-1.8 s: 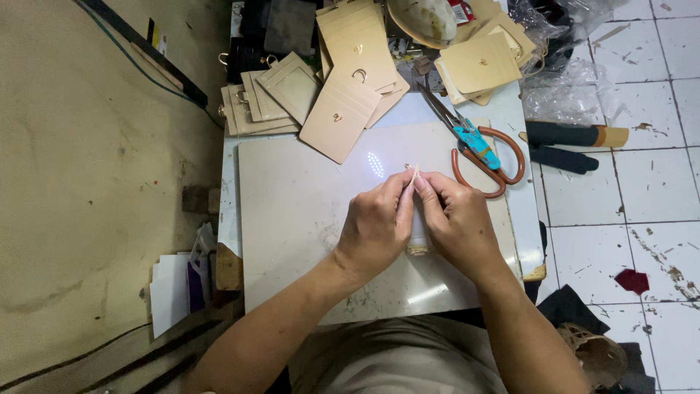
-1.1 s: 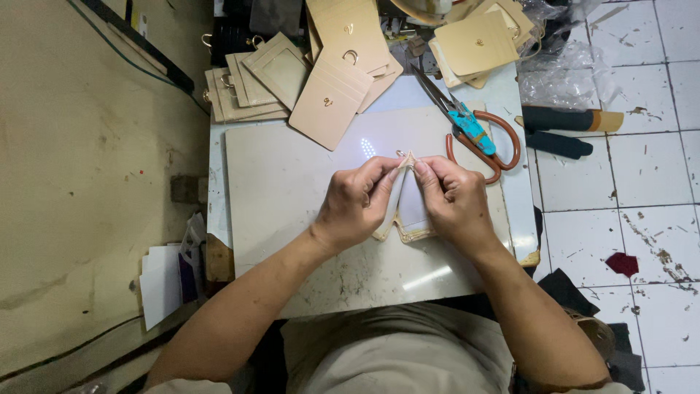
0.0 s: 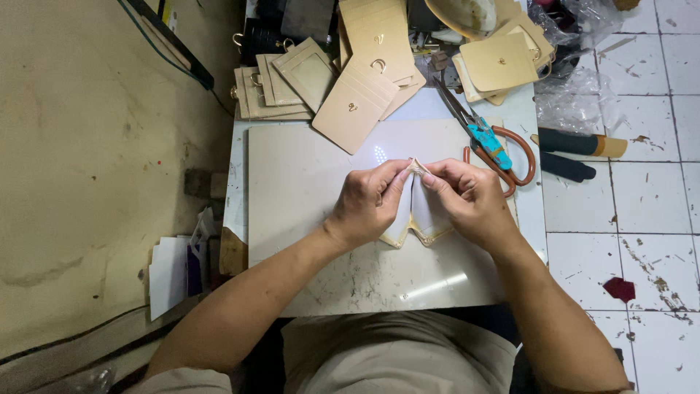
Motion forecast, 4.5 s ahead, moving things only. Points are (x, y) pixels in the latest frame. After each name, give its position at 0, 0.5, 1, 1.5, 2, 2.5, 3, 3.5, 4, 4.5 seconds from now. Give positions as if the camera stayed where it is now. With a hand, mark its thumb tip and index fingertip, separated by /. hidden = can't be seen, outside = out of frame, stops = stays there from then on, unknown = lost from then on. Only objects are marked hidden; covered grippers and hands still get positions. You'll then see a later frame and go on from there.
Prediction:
beige leather card holder: (415, 204) (421, 211) (417, 211) (416, 216) (412, 220) (408, 218) (415, 169) (403, 145) (410, 142) (420, 154)
left hand: (404, 172)/(414, 171) (409, 179)/(415, 177) (404, 177)/(414, 174) (409, 181)/(419, 176) (401, 178)/(407, 185) (398, 184)/(405, 185) (433, 201)/(412, 231) (422, 149)/(421, 179) (426, 155)/(412, 197) (422, 159)/(398, 197)
right hand: (421, 175)/(412, 175) (420, 171)/(425, 181) (425, 167)/(424, 183) (418, 200)/(414, 191) (422, 200)/(411, 197) (404, 268)/(409, 201) (442, 186)/(440, 209) (419, 165)/(413, 167) (432, 167)/(430, 187) (445, 160)/(440, 189)

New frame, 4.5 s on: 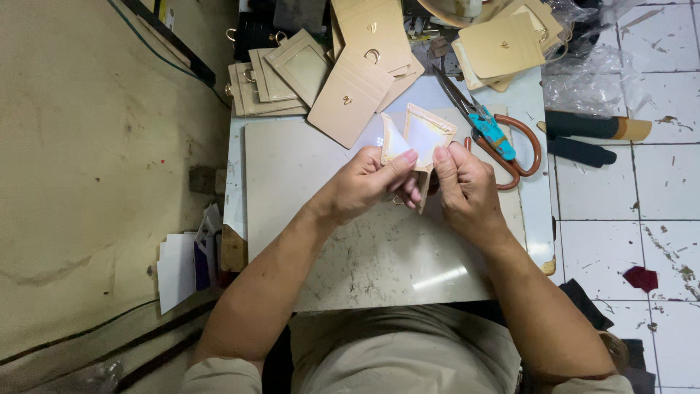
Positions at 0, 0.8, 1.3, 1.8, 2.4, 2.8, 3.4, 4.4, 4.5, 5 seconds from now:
beige leather card holder: (417, 147) (424, 148) (415, 131) (417, 148) (419, 152) (410, 141) (406, 136) (422, 133) (418, 131) (430, 133)
left hand: (418, 153)/(394, 191) (425, 160)/(410, 210) (418, 142)/(406, 192) (434, 164)/(419, 212) (434, 169)/(420, 214) (420, 149)/(410, 196) (423, 154)/(413, 200) (422, 163)/(410, 198) (426, 162)/(416, 197) (430, 164)/(437, 180)
right hand: (443, 152)/(440, 182) (443, 154)/(440, 184) (422, 161)/(417, 176) (434, 167)/(433, 191) (443, 162)/(446, 191) (442, 157)/(433, 178) (430, 164)/(425, 188) (432, 151)/(432, 188) (432, 160)/(433, 188) (427, 149)/(421, 169)

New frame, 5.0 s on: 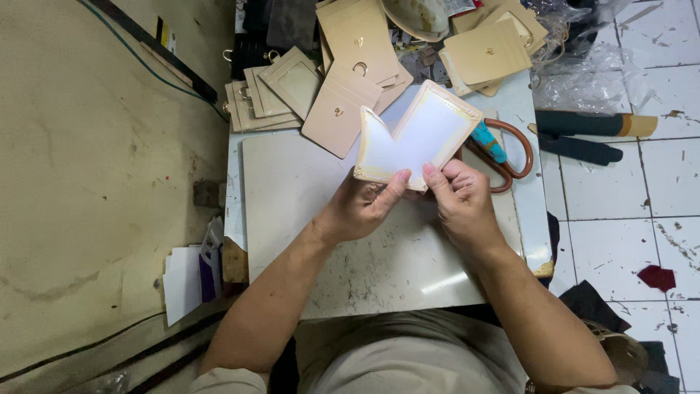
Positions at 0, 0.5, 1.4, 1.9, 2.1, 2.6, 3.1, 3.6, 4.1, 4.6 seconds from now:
beige leather card holder: (413, 140) (410, 137) (412, 152) (404, 154) (399, 175) (394, 175) (416, 171) (413, 189) (411, 197) (411, 190)
left hand: (414, 169)/(423, 185) (404, 164)/(397, 175) (413, 170)/(400, 180) (372, 160)/(368, 156) (377, 167)/(396, 145) (402, 162)/(394, 128) (410, 169)/(410, 147) (405, 164)/(405, 146) (401, 162)/(409, 149) (396, 160)/(394, 165)
right hand: (412, 155)/(408, 174) (424, 171)/(421, 188) (408, 166)/(424, 158) (438, 166)/(439, 124) (426, 166)/(436, 123) (398, 232)/(411, 137) (429, 160)/(420, 156) (421, 164)/(418, 148) (429, 169)/(439, 140) (439, 161)/(444, 139)

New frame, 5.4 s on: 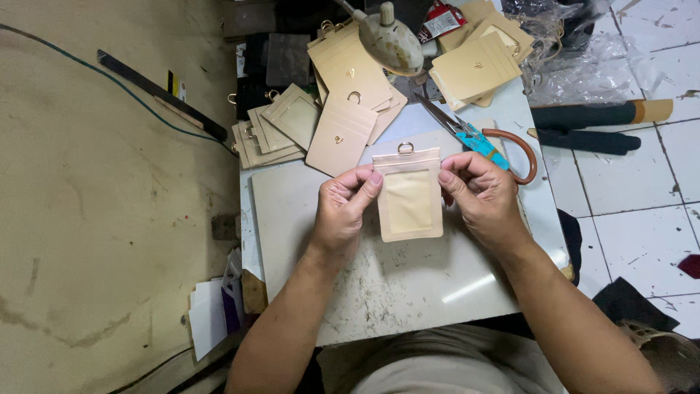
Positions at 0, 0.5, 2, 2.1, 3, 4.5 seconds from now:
beige leather card holder: (409, 196) (415, 192) (417, 183) (453, 143) (471, 50) (471, 50)
beige leather card holder: (340, 138) (340, 138) (340, 138) (340, 138) (340, 138) (381, 149)
left hand: (385, 169)/(388, 186) (380, 171)/(388, 187) (382, 171)/(379, 183) (378, 164)/(374, 186) (378, 163)/(372, 186) (386, 181)/(349, 141)
right hand: (439, 170)/(439, 169) (446, 163)/(445, 161) (430, 176)/(438, 149) (478, 132)/(488, 112) (505, 58)/(523, 37) (428, 134)/(416, 139)

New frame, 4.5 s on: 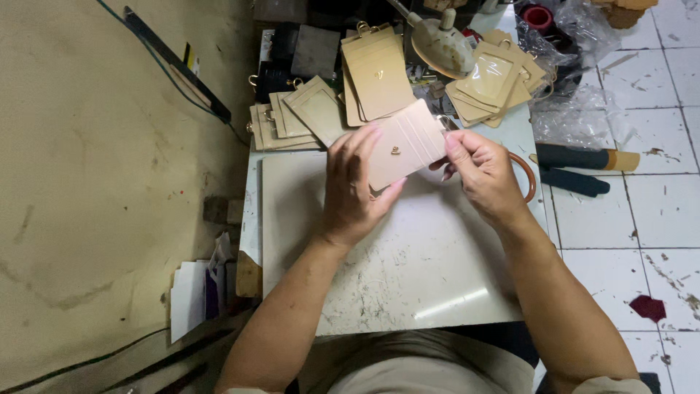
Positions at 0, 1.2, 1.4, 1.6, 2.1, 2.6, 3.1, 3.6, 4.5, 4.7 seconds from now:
beige leather card holder: (400, 148) (393, 160) (390, 162) (385, 165) (377, 168) (371, 159) (371, 159) (373, 161) (381, 165) (381, 167)
teal-handled thread snips: hidden (458, 156) (451, 150) (442, 155) (429, 159) (419, 150) (422, 151) (422, 153) (427, 158) (425, 160)
left hand: (403, 178)/(379, 132) (387, 148)/(390, 159) (392, 148)/(396, 147) (389, 149)/(398, 137) (386, 160)/(392, 145) (379, 146)/(383, 131) (382, 147)/(386, 131) (386, 149)/(390, 133) (391, 155)/(396, 139) (392, 156)/(396, 140)
right hand: (448, 140)/(434, 144) (465, 118)/(461, 112) (428, 147)/(440, 128) (421, 156)/(429, 139) (409, 163)/(415, 150) (413, 156)/(415, 123) (414, 157)/(417, 124) (413, 156)/(416, 126) (417, 157)/(417, 132) (418, 160)/(416, 137)

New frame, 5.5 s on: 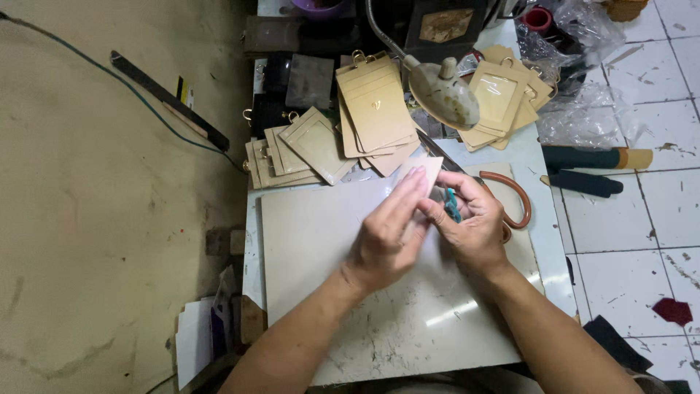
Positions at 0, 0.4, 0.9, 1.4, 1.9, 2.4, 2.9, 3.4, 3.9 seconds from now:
beige leather card holder: (416, 188) (412, 214) (426, 196) (436, 192) (442, 192) (437, 196) stops
teal-handled thread snips: (452, 205) (460, 204) (436, 206) (427, 206) (433, 207) (432, 209) (439, 209) (430, 210) (450, 207)
left hand: (429, 215)/(430, 181) (412, 209)/(407, 181) (408, 195)/(407, 178) (412, 203)/(416, 186) stops
right hand: (417, 200)/(428, 175) (430, 195)/(432, 190) (421, 209)/(435, 167) (417, 211)/(423, 181) (423, 209)/(431, 179) (416, 205)/(424, 177) (424, 207)/(428, 184) (416, 209)/(422, 185) (435, 204)/(448, 177)

